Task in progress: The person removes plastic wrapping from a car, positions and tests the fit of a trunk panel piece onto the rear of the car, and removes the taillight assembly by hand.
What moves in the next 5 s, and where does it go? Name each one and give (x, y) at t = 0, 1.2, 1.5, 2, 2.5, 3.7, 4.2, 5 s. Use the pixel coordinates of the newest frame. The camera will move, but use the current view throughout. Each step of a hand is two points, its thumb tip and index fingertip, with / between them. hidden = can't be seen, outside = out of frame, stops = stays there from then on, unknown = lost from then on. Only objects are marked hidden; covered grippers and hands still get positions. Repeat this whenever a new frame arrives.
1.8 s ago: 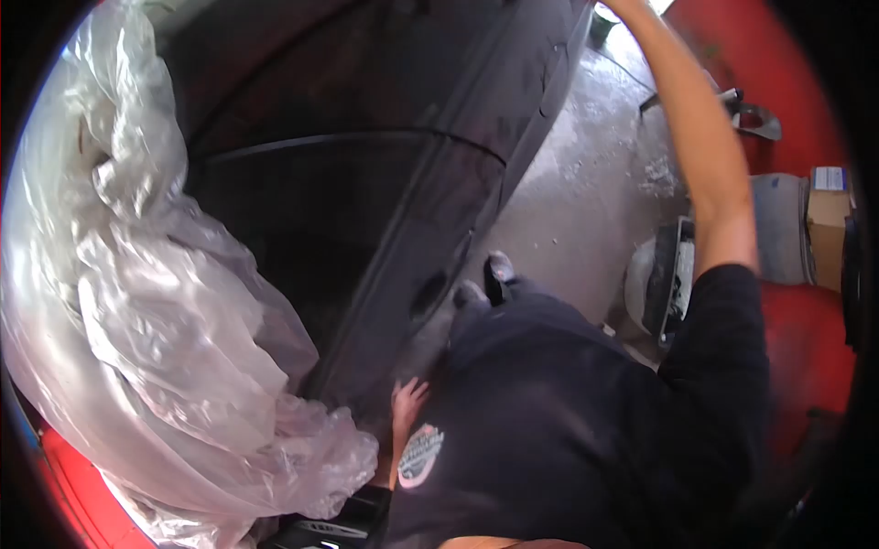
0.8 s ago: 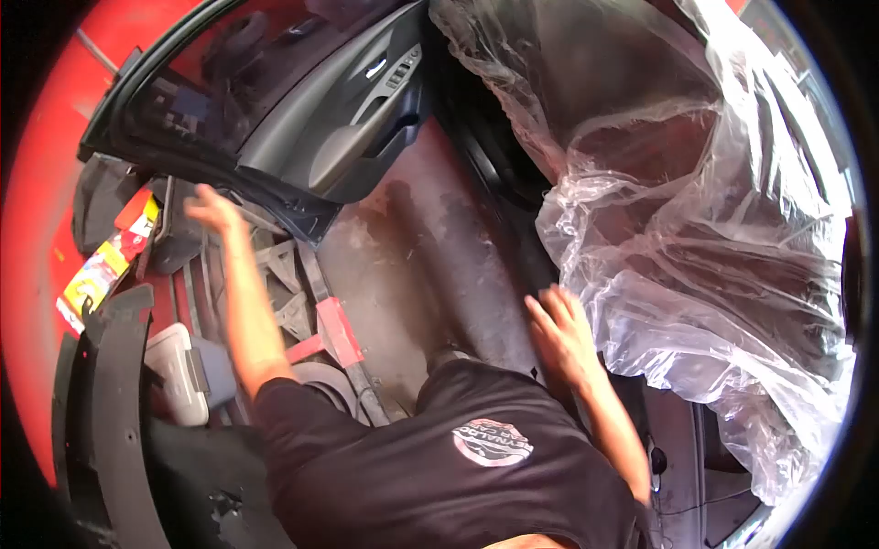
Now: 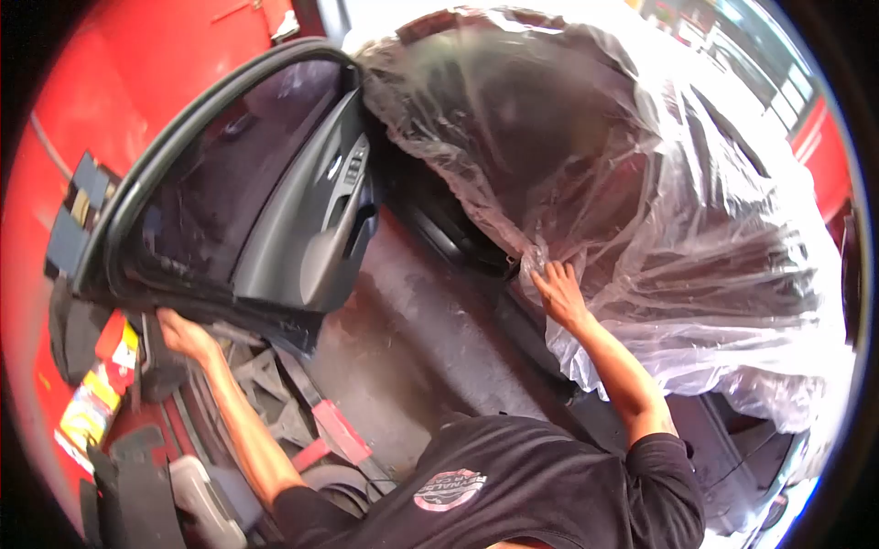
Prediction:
dark car door: (261, 199) (544, 228) (544, 228) hidden hidden hidden hidden hidden
clear plastic sheet: (639, 226) (781, 494) stops
left hand: (160, 310)/(167, 300) (496, 433)/(495, 430) (546, 443)/(543, 442) (625, 512)/(619, 511) outside outside (761, 524)/(762, 521) (757, 513)/(759, 509)
right hand: (546, 290)/(535, 271) (586, 474)/(587, 464) (599, 527)/(601, 521) outside outside outside outside (724, 546)/(721, 545)

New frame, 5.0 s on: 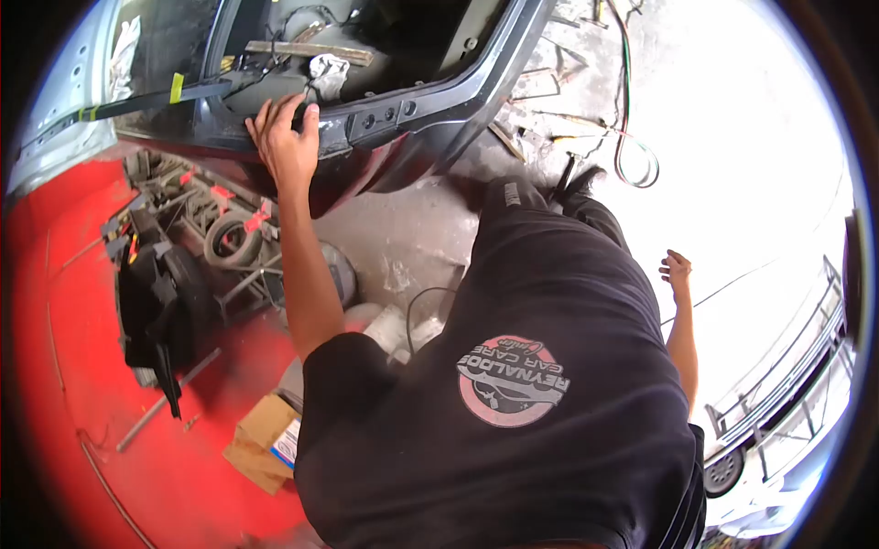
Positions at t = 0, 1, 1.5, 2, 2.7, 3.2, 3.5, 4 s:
left hand: (313, 107)/(301, 96) (313, 111)/(304, 102) (323, 115)/(316, 103) stops
right hand: (668, 257)/(666, 250) (636, 245)/(633, 238) (627, 254)/(624, 245) (626, 242)/(623, 231) (632, 241)/(628, 231) stops

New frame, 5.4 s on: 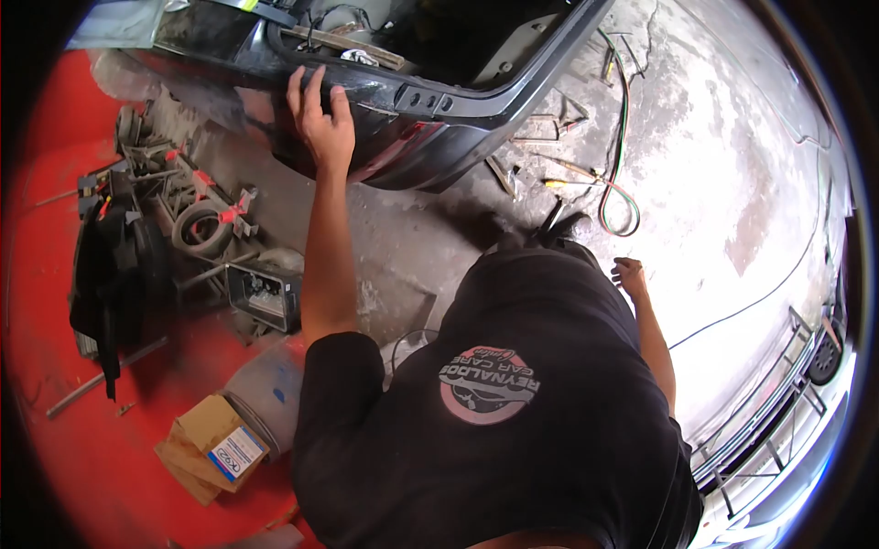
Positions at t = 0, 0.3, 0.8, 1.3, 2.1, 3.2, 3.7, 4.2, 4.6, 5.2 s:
left hand: (338, 88)/(324, 70) (298, 146)/(275, 142) (299, 178)/(297, 165) (298, 172)/(295, 160) (299, 168)/(300, 154) (300, 165)/(292, 163) (303, 164)/(292, 157) (340, 180)/(294, 166) (349, 177)/(297, 163) (344, 176)/(311, 157)
right hand: (618, 265)/(613, 259) (607, 254)/(602, 249) (459, 152)/(444, 115) (461, 135)/(446, 117) (443, 159)/(437, 113) (463, 161)/(468, 122) (457, 152)/(453, 121) (455, 157)/(454, 119) (446, 159)/(444, 119) (438, 163)/(442, 118)

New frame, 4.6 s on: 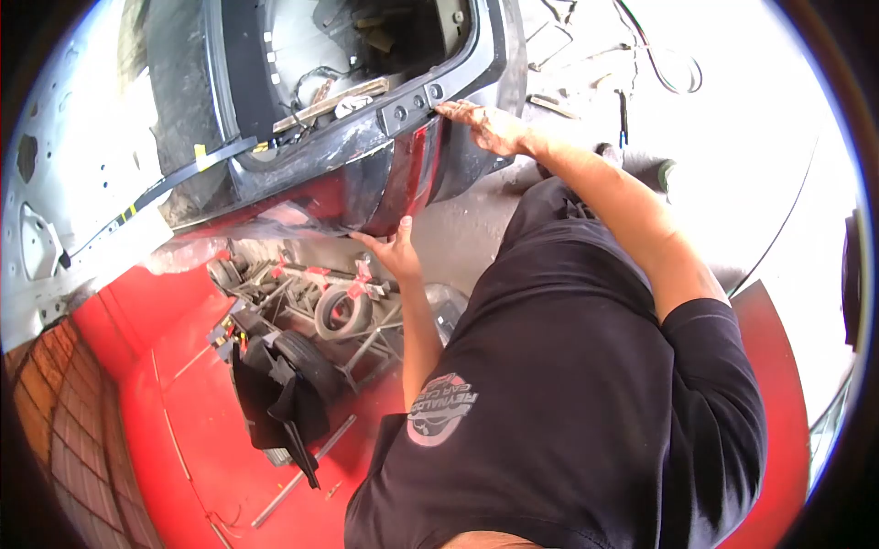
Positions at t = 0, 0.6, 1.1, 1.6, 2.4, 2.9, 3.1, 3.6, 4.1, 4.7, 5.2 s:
right hand: (474, 139)/(440, 107) (470, 148)/(436, 108) (493, 123)/(461, 87) (477, 141)/(438, 107) (475, 137)/(442, 109) (471, 130)/(438, 103) (472, 137)/(436, 108) (476, 138)/(440, 107) (578, 161)/(568, 149) (621, 160)/(619, 155) (626, 167)/(618, 162)

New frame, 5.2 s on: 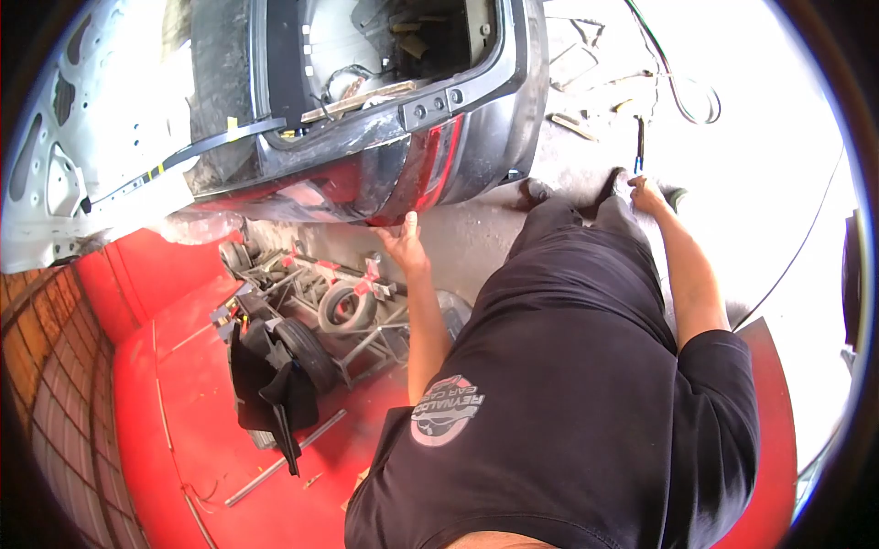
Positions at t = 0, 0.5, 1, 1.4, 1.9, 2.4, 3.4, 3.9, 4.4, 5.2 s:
right hand: (634, 188)/(628, 182) (625, 187)/(622, 181) (624, 188)/(622, 186) (622, 185)/(623, 189) (616, 186)/(616, 189) (597, 179)/(591, 176) (481, 164)/(469, 124) (473, 173)/(466, 134) (477, 170)/(469, 130) (480, 113)/(465, 92)

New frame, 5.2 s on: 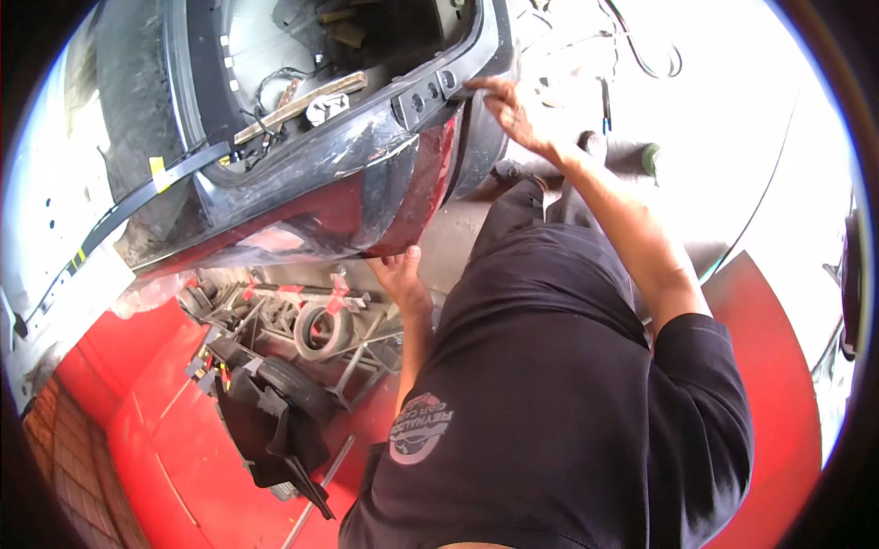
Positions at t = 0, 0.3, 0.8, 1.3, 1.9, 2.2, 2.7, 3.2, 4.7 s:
left hand: (414, 246)/(370, 231) (414, 246)/(368, 234) (413, 247)/(367, 235) (409, 247)/(375, 235) (410, 247)/(367, 243) (411, 244)/(366, 241) (409, 235)/(370, 242) (150, 378)/(139, 386) unknown
right hand: (489, 99)/(466, 73) (446, 4)/outside (412, 46)/(404, 31) (433, 73)/(424, 54) (482, 146)/(461, 99) (490, 136)/(457, 98) (543, 124)/(520, 103) (425, 30)/outside unknown

